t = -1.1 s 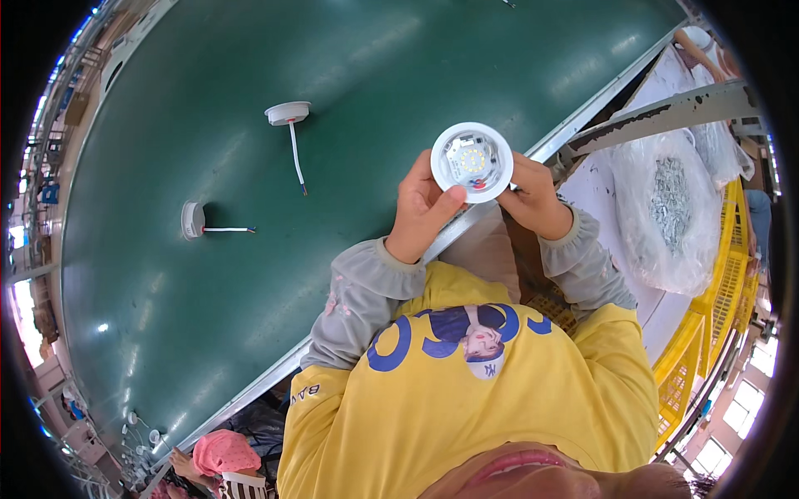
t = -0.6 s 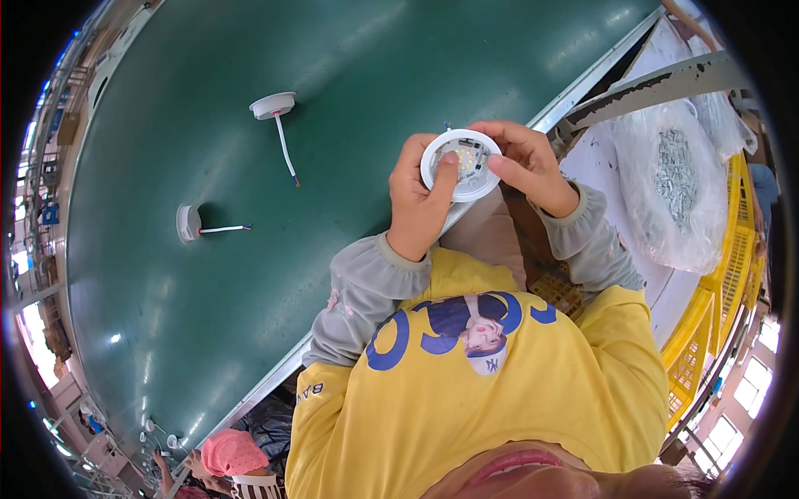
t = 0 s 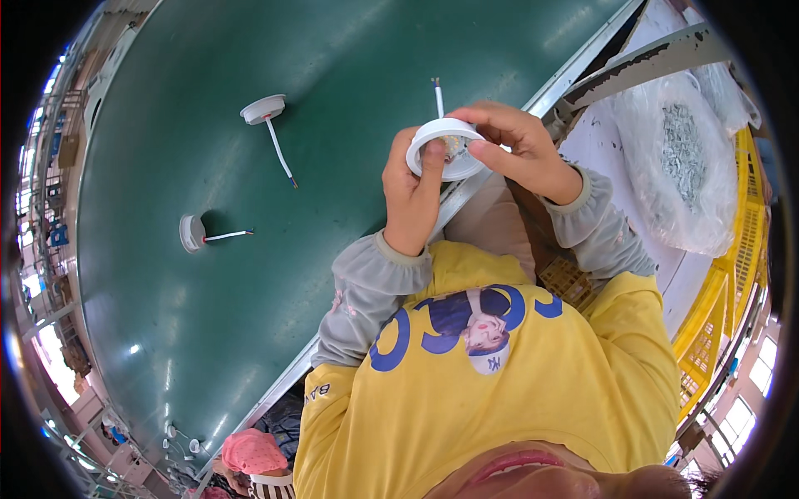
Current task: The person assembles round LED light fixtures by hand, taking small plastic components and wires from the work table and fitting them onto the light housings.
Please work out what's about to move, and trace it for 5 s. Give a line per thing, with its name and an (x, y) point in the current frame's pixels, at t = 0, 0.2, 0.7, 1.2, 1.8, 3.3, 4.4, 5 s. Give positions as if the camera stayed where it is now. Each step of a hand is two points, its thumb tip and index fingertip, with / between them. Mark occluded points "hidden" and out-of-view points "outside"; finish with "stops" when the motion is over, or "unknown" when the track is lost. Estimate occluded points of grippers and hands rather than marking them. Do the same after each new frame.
round white LED light fixture with wire: (447, 150) (446, 147) (452, 170) (458, 157) (466, 159) (470, 177) (477, 195) (464, 192)
left hand: (440, 143)/(440, 141) (435, 141)/(437, 140) (450, 161)/(439, 141) (479, 219)/(401, 129) (511, 199)/(445, 127) (482, 205)/(459, 141) (500, 250)/(461, 163) (468, 228)/(456, 167)
right hand: (473, 147)/(455, 119) (461, 141)/(444, 120) (476, 158)/(451, 132) (486, 149)/(462, 128) (479, 168)/(459, 121) (481, 175)/(455, 140) (487, 197)/(467, 161) (485, 186)/(459, 153)

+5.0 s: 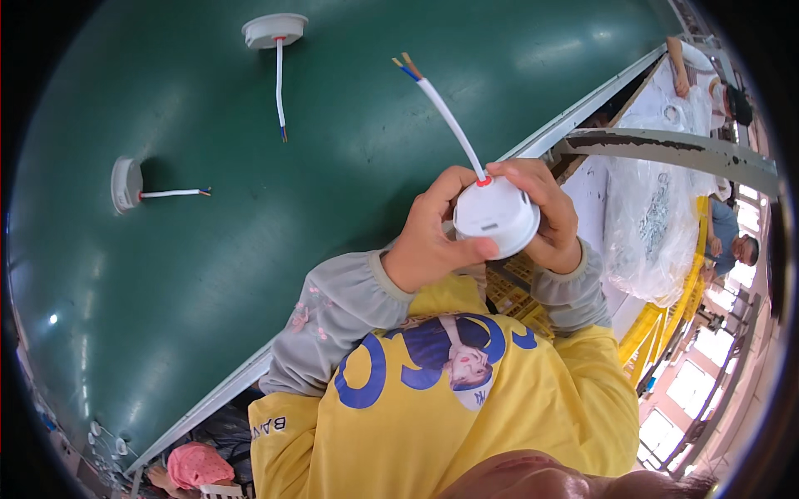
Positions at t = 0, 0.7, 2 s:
round white LED light fixture with wire: (496, 217) (497, 173) (450, 206)
left hand: (502, 259)/(486, 186) (492, 173)/(489, 144) (458, 204)/(464, 188)
right hand: (512, 214)/(506, 177) (540, 203)/(518, 169) (654, 222)/(657, 222)

